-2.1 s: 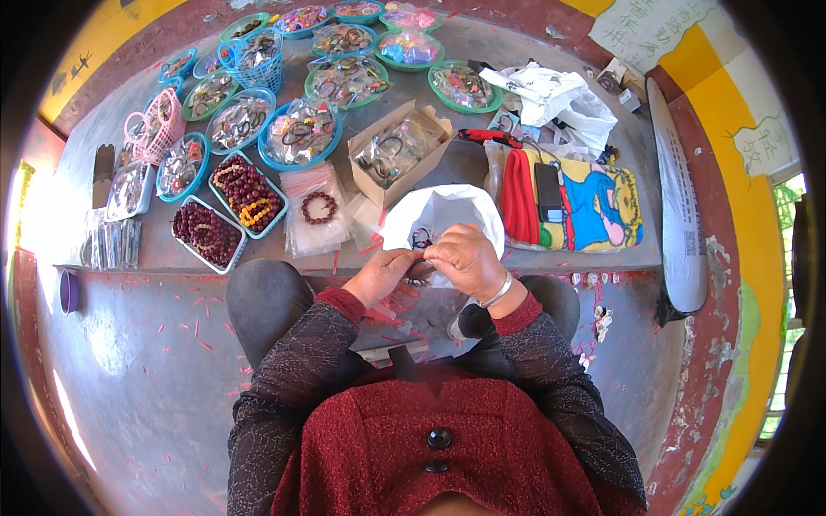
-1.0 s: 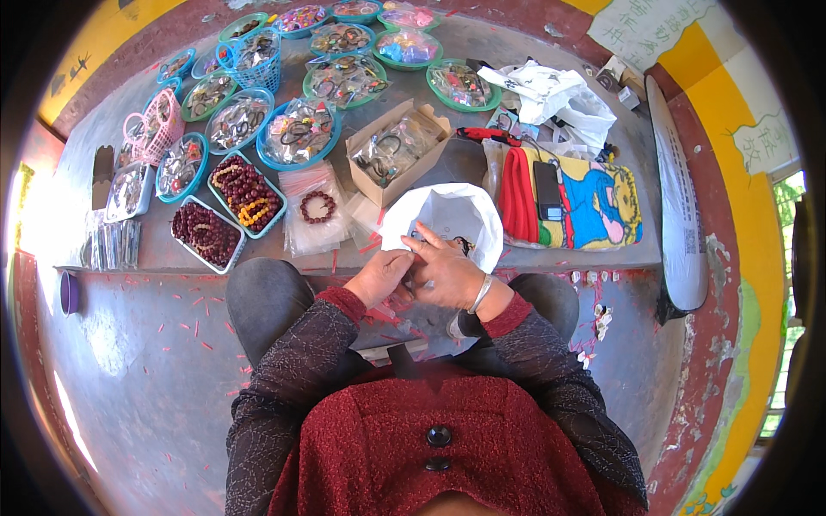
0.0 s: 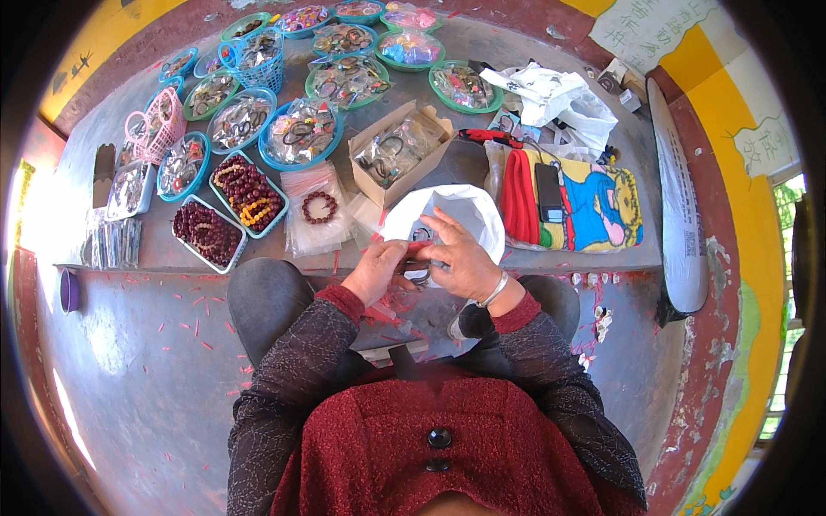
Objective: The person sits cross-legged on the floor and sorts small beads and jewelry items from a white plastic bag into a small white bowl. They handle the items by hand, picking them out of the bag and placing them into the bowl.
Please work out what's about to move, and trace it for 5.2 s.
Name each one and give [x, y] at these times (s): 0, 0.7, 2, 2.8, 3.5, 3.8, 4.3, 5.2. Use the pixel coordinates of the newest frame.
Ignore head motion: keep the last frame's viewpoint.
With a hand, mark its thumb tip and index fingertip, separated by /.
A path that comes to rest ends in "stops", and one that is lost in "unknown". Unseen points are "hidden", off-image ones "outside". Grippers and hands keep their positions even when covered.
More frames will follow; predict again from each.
small clear plastic bag with red strip: [412, 267] [411, 268] [413, 255] stops
left hand: [403, 241]/[421, 245] [401, 242]/[421, 246] [405, 241]/[416, 243] [400, 236]/[409, 240] [407, 238]/[416, 238] [407, 237]/[414, 234] [404, 238]/[411, 238] [396, 234]/[408, 232]
right hand: [439, 265]/[423, 255] [431, 271]/[416, 257] [426, 245]/[425, 243] [423, 245]/[420, 239] [425, 240]/[421, 235] stops

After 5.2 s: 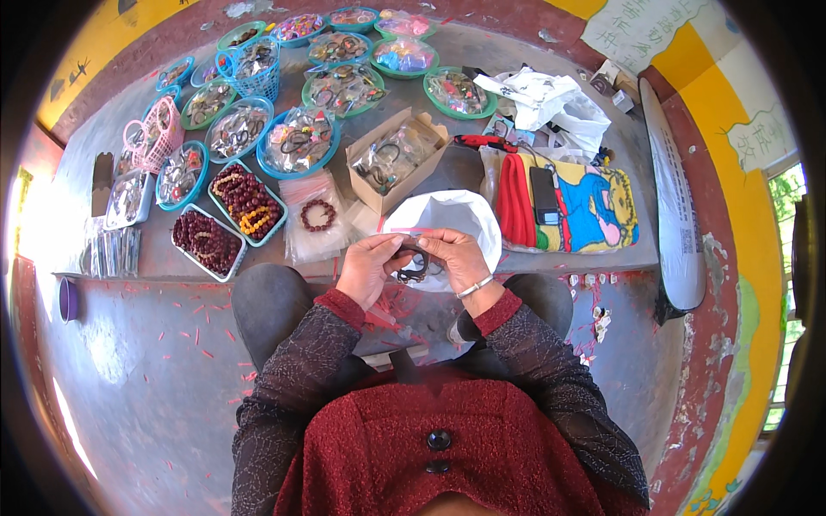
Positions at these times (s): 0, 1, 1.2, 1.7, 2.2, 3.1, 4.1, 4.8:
small clear plastic bag with red strip: [413, 257] [417, 252] [410, 258] [414, 262] [414, 268] hidden hidden [397, 263]
left hand: [394, 240]/[406, 238] [395, 242]/[406, 240] [402, 246]/[413, 243] [412, 261]/[415, 250] [410, 266]/[416, 256] [412, 274]/[420, 265] [417, 272]/[420, 262] [400, 247]/[412, 250]
right hand: [423, 240]/[420, 238] [437, 233]/[437, 230] [426, 246]/[425, 241] [424, 255]/[424, 253] [423, 259]/[426, 260] [422, 261]/[428, 263] [418, 263]/[418, 251] [445, 249]/[439, 236]

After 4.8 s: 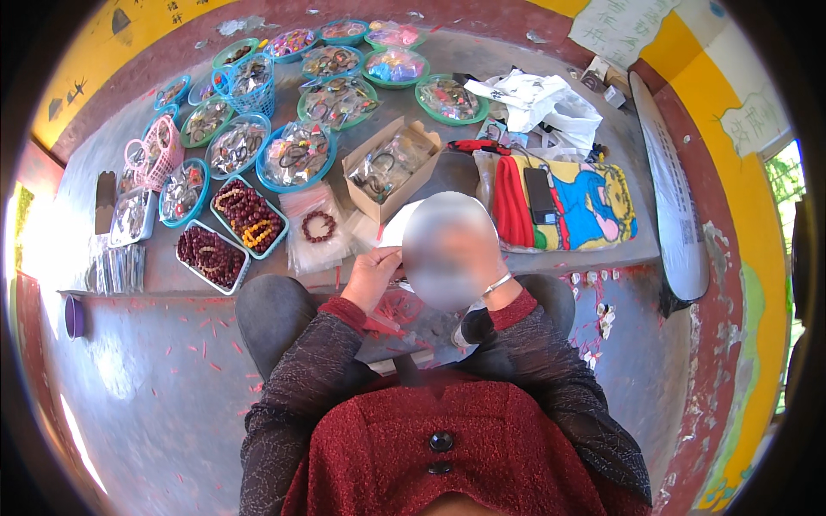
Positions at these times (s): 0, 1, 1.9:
small clear plastic bag with red strip: [398, 268] [418, 273] [415, 263]
black hair ties: [398, 272] [419, 276] [415, 267]
right hand: [443, 252]/[437, 239] [594, 365]/[595, 365] [426, 248]/[423, 246]

